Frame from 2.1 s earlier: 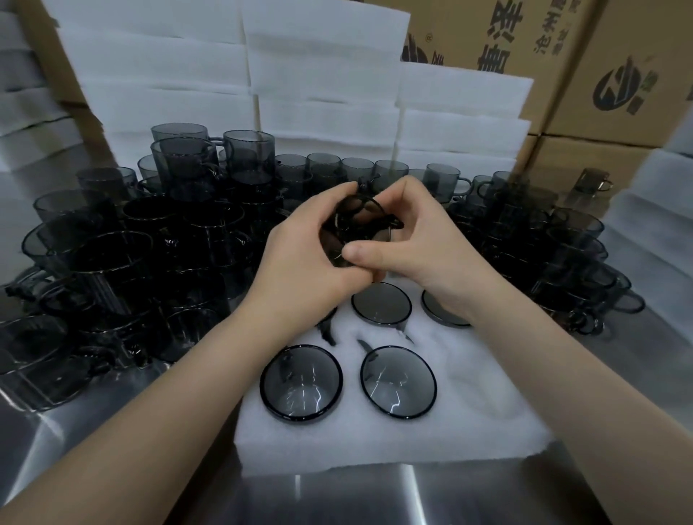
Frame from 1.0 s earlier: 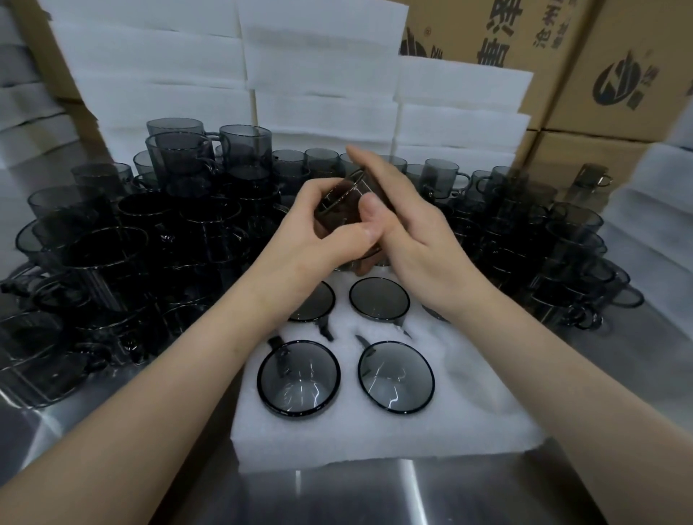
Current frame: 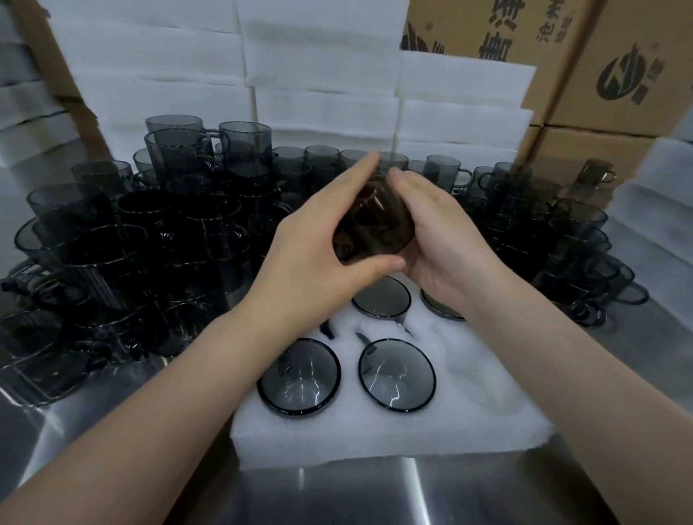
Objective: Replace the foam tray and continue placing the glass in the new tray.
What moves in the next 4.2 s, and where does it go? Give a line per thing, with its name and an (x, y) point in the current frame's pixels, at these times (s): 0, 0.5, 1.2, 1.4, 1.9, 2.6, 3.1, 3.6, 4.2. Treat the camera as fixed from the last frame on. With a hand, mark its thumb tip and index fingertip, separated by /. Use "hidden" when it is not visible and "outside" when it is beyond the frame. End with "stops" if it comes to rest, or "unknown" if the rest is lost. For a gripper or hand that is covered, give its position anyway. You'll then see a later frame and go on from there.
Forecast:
smoky glass mug: (374, 224) (382, 225) (388, 241) (386, 235) (389, 239) (362, 225) (346, 217) (352, 228) (360, 202)
left hand: (402, 265)/(374, 157) (386, 270)/(405, 166) (406, 292)/(429, 186) (395, 273)/(403, 154) (393, 284)/(418, 192) (367, 266)/(379, 162) (361, 215)/(369, 164) (357, 206)/(362, 168) (370, 222)/(343, 180)
right hand: (387, 169)/(365, 188) (376, 182)/(334, 199) (368, 197)/(345, 206) (375, 189)/(350, 197) (389, 203)/(365, 192) (383, 179)/(384, 204) (391, 181)/(386, 213) (402, 164)/(394, 215) (385, 189)/(352, 177)

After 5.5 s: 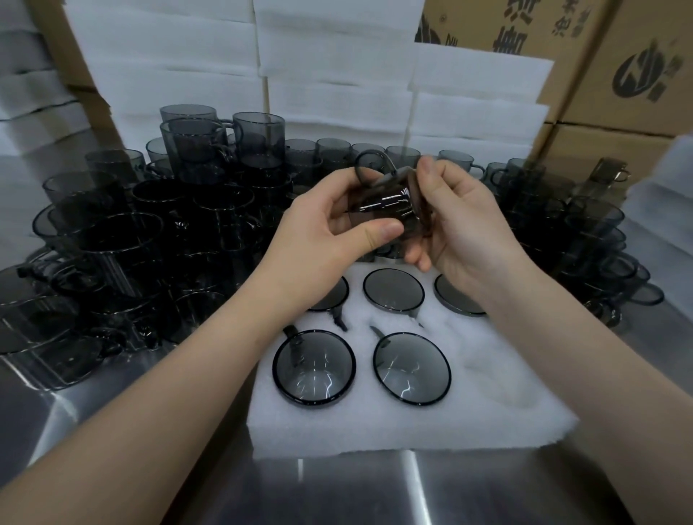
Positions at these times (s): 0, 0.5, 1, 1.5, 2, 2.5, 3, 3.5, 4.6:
smoky glass mug: (388, 203) (376, 198) (385, 207) (382, 213) (381, 221) (393, 199) (394, 212) (394, 218) (519, 354)
left hand: (386, 228)/(377, 189) (395, 219)/(360, 157) (393, 251)/(385, 171) (384, 200)/(378, 166) (410, 253)/(391, 184) (399, 236)/(374, 165) (402, 261)/(389, 160) (396, 228)/(395, 160) (368, 230)/(373, 254)
right hand: (417, 155)/(408, 187) (400, 169)/(375, 164) (401, 175)/(390, 175) (401, 178)/(397, 155) (392, 175)/(404, 200) (417, 153)/(378, 161) (404, 166)/(380, 179) (409, 160)/(367, 183) (523, 385)/(472, 289)

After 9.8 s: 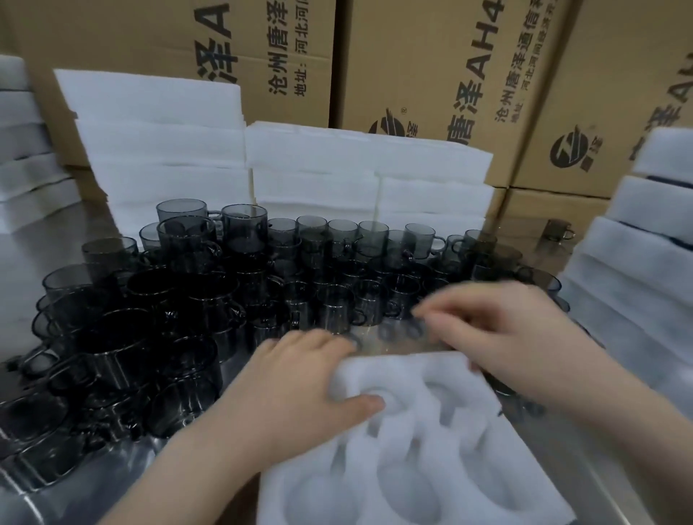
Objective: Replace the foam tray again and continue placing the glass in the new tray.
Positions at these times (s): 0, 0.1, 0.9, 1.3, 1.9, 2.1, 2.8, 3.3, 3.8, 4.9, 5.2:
white six-slot foam tray: hidden (402, 448) (378, 458) stops
smoky glass mug: hidden hidden (339, 309) (357, 309) (361, 312) (360, 311) (353, 305) (364, 303) (351, 306) (369, 312) (369, 298)

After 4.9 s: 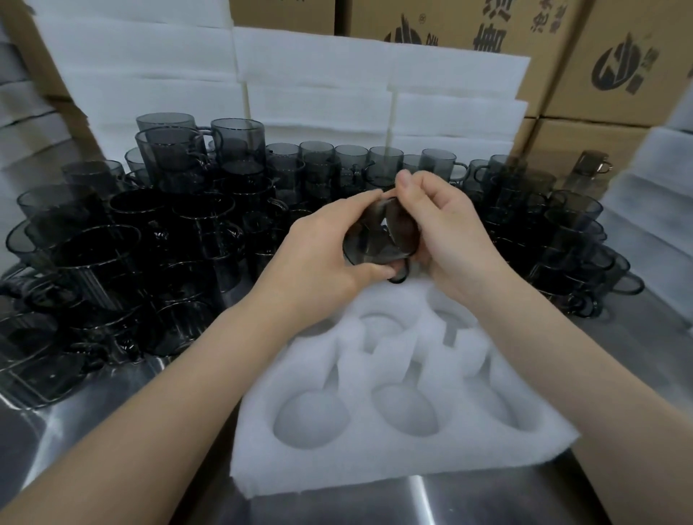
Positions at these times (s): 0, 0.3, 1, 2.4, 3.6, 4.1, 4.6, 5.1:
smoky glass mug: (381, 232) (381, 213) (348, 215) (361, 219) (371, 228) (386, 239) (377, 224) (376, 231)
left hand: (396, 272)/(388, 192) (388, 231)/(365, 179) (382, 242)/(346, 175) (385, 253)/(361, 179) (405, 260)/(372, 157) (382, 274)/(406, 184) (393, 269)/(373, 160) (368, 265)/(401, 173)
right hand: (395, 171)/(394, 205) (389, 177)/(392, 188) (354, 216)/(370, 240) (371, 210)/(357, 175) (378, 187)/(351, 214) (372, 188)/(340, 201) (391, 189)/(379, 187) (385, 193)/(366, 179)

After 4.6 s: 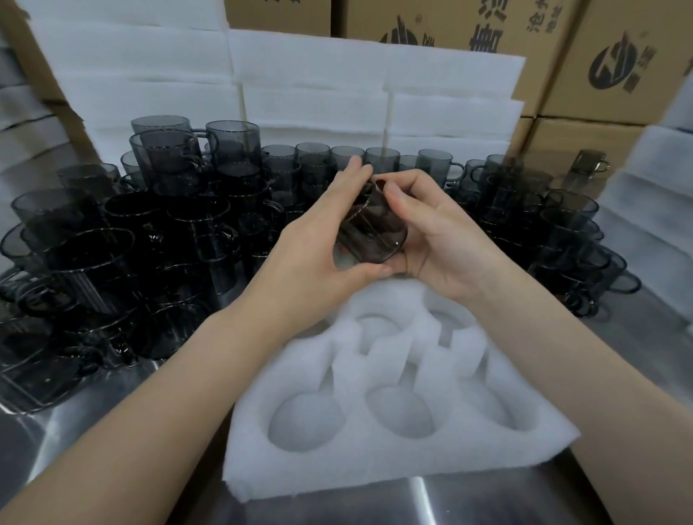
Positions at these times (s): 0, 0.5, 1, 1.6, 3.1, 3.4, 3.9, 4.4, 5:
smoky glass mug: (371, 225) (371, 232) (373, 235) (358, 227) (345, 226) (310, 287) (307, 306) hidden hidden
left hand: (388, 270)/(367, 161) (364, 267)/(395, 174) (371, 276)/(393, 178) (403, 272)/(354, 204) (371, 220)/(342, 189) (354, 276)/(296, 261) (363, 315)/(287, 284) (366, 283)/(342, 250) (333, 275)/(326, 305)
right hand: (384, 190)/(374, 189) (379, 195)/(361, 181) (380, 196)/(353, 188) (363, 213)/(359, 193) (394, 168)/(343, 218) (396, 170)/(355, 209) (382, 184)/(352, 216) (398, 188)/(376, 205) (411, 230)/(395, 208)

